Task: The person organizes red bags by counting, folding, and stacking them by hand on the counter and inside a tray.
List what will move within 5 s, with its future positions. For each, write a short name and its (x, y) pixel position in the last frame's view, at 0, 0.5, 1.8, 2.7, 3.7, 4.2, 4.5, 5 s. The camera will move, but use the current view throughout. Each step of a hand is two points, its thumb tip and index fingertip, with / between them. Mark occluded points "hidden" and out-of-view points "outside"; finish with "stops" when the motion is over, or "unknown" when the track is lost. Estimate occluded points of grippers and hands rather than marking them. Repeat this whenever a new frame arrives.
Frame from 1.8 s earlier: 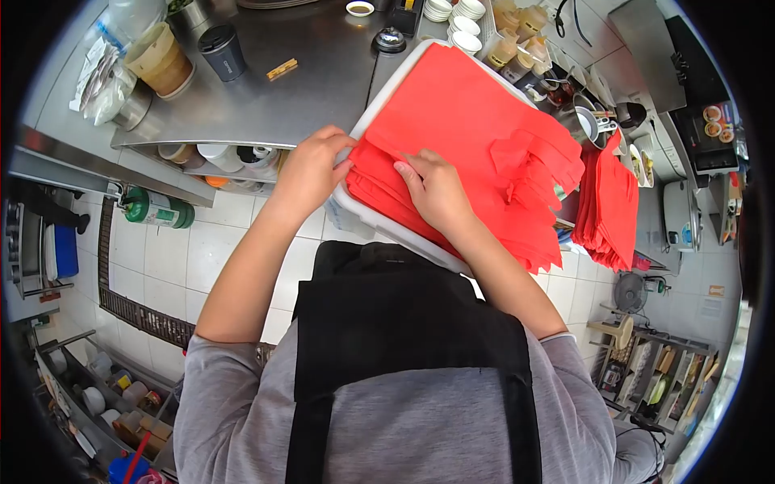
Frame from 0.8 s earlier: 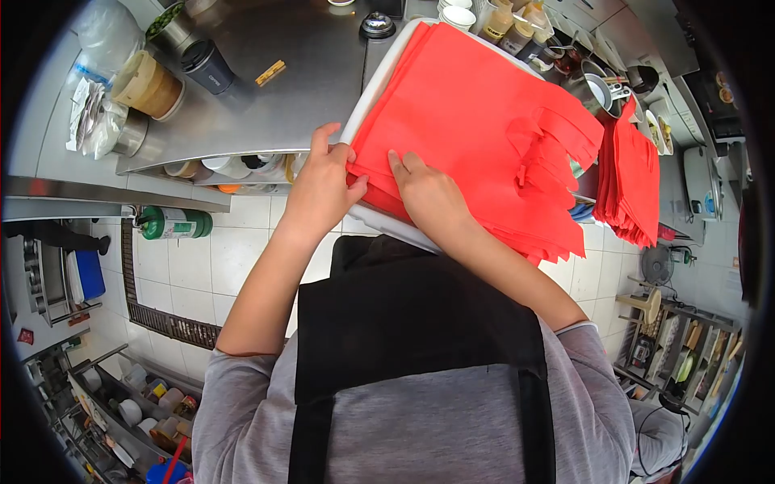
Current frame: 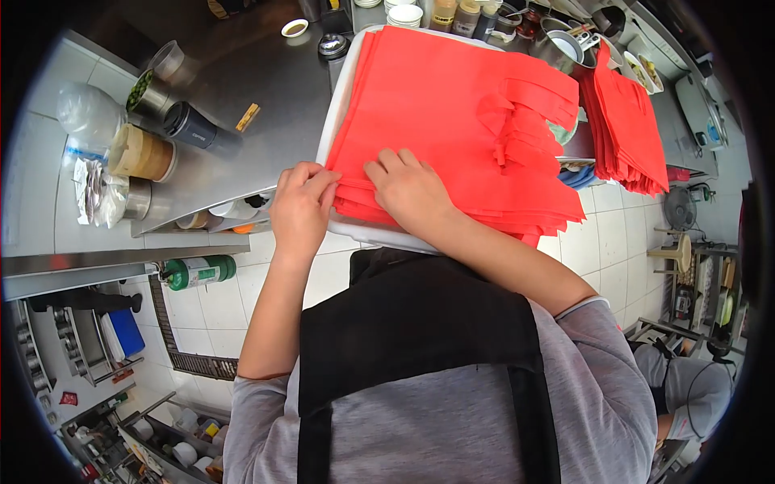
bunch of red fabric bags: (442, 121) (444, 126) (605, 110) (640, 90) (484, 153) (490, 153) (496, 150) (553, 132)
left hand: (331, 192)/(335, 171) (322, 193)/(322, 178) (528, 98)/(537, 48) outside (403, 103)/(402, 105) (408, 110)/(406, 102) (385, 99)/(385, 90) (341, 71)/(322, 57)
right hand: (387, 184)/(376, 165) (389, 186)/(375, 160) (673, 61)/(665, 40) unknown

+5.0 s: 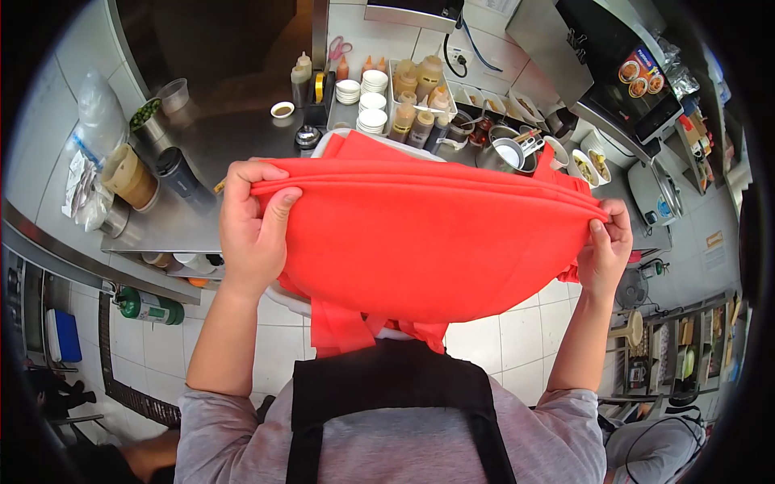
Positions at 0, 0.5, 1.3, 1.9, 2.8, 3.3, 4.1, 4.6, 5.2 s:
bunch of red fabric bags: (424, 240) (437, 239) (431, 248) (603, 174) (567, 220) stops
bunch of red fabric bags: hidden hidden (509, 208) (509, 208) (509, 208) (509, 208) (509, 208) (509, 208) (348, 225)
left hand: (290, 190)/(281, 179) (296, 176)/(296, 170) (360, 86)/(350, 89) (627, 143)/(619, 138) (547, 243)/(557, 235) (548, 247)/(548, 227) (533, 224)/(538, 194) (326, 242)/(295, 235) (260, 246)/(266, 239)
right hand: (591, 219)/(599, 213) (603, 217)/(608, 215) (560, 237)/(558, 218) (676, 199)/(674, 192) (605, 261)/(606, 254) (606, 264)/(604, 258) (611, 260)/(615, 251) (505, 220)/(501, 200) (305, 287)/(313, 243)

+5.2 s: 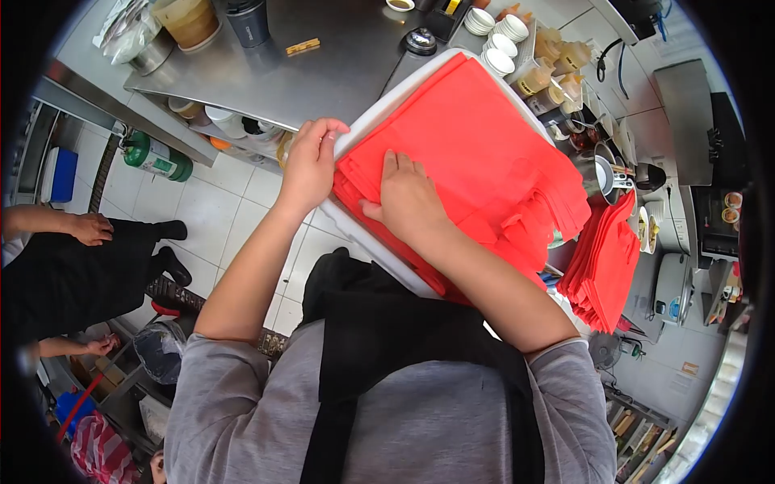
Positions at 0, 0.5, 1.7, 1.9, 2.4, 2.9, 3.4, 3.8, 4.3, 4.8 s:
bunch of red fabric bags: (460, 163) (456, 160) (473, 222) (571, 206) (631, 223) (523, 209) (572, 206) (596, 220) (574, 279) (601, 291)
left hand: (331, 133)/(343, 128) (342, 139)/(350, 130) (444, 258)/(506, 226) (444, 177)/(506, 127) (574, 162)/(568, 68) (506, 119)/(502, 101) (486, 146)/(488, 119) (526, 133)/(524, 47) (576, 319)/(621, 318) (579, 317)/(614, 317)
right hand: (364, 204)/(394, 157) (387, 175)/(405, 152) (543, 275)/(550, 254) (637, 246)/(651, 228) (684, 258)/(687, 234) (591, 226)/(598, 215) (623, 267)/(636, 249) (613, 283)/(638, 269) (568, 299)/(610, 286) (578, 290)/(624, 278)

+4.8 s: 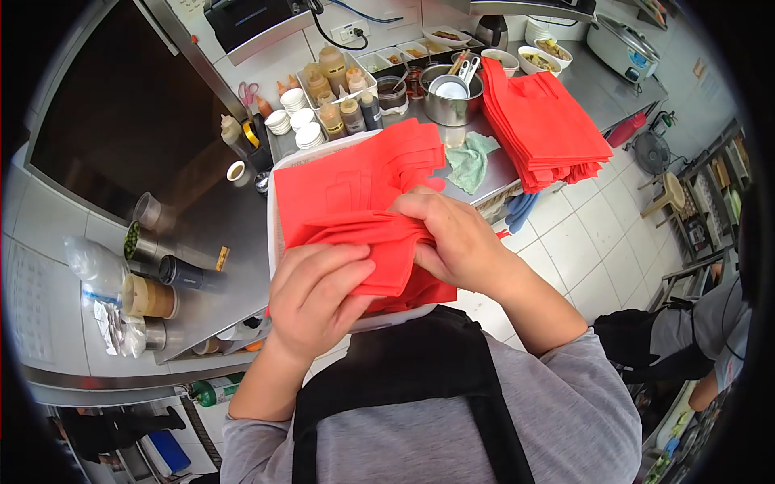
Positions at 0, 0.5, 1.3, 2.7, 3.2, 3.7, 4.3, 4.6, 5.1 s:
left hand: (375, 284)/(372, 265) (364, 235)/(364, 217) (356, 203)/(356, 191) (354, 205)/(352, 191) (361, 221)/(350, 203) (356, 207)/(355, 190) (351, 214)/(359, 200) (327, 196)/(330, 192) (345, 208)/(357, 187)
right hand: (400, 248)/(394, 208) (404, 234)/(392, 221) (397, 215)/(402, 188) (390, 198)/(413, 193) (397, 211)/(391, 178) (402, 222)/(395, 198) (400, 210)/(404, 185) stops

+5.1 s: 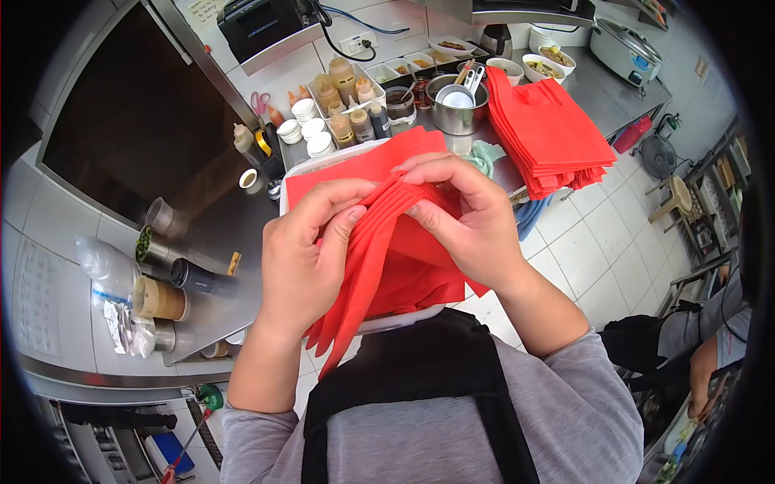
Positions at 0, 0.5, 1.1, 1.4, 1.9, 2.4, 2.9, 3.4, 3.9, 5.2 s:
bunch of red fabric bags: (381, 242) (389, 211) (377, 136) (378, 114) (446, 106) (564, 156) (611, 231) (601, 60) (553, 129) (545, 132)
left hand: (354, 207)/(365, 188) (332, 227)/(316, 201) (298, 198)/(275, 174) (278, 188)/(247, 175) (283, 158)/(259, 139) (487, 148)/(467, 110) (578, 208)/(579, 180) (567, 45)/(583, 27) (528, 147)/(541, 130) unknown
right hand: (408, 209)/(408, 182) (392, 145)/(385, 101) (286, 39)/(256, 21) outside outside (675, 128)/(682, 128) (673, 222)/(677, 196) (686, 86)/(685, 76) (614, 149)/(614, 140) (611, 153)/(608, 150)

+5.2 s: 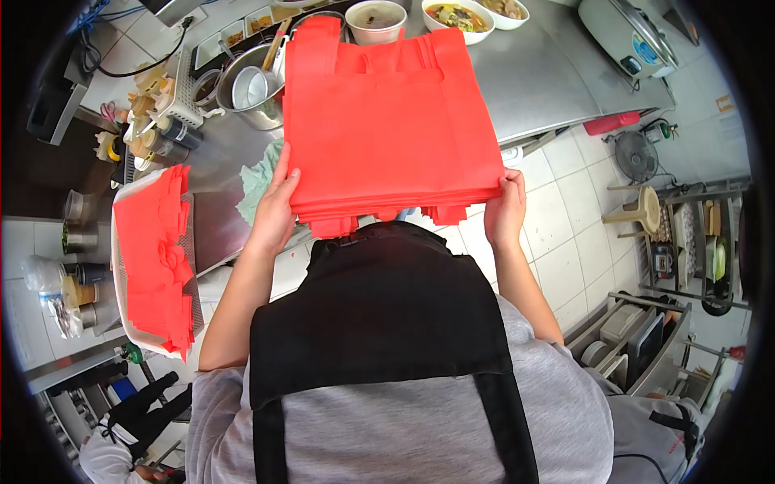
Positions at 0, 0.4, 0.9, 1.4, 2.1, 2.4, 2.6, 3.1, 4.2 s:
bunch of red fabric bags: (390, 123) (375, 108) (375, 108) (375, 108) (375, 108) (375, 108) (375, 108) (375, 108) hidden
thin bunch of red fabric bags: (151, 254) (151, 254) (151, 254) (164, 250) (158, 241) (156, 241) (151, 244) (150, 246) (149, 155)
right hand: (502, 179)/(499, 172) (548, 149)/(545, 140) (148, 268)/(144, 267) (145, 322)/(139, 306) (129, 302)/(131, 297) (127, 304)/(127, 294) (121, 311)/(115, 301) (128, 318)/(123, 307) (50, 210)/(58, 194)

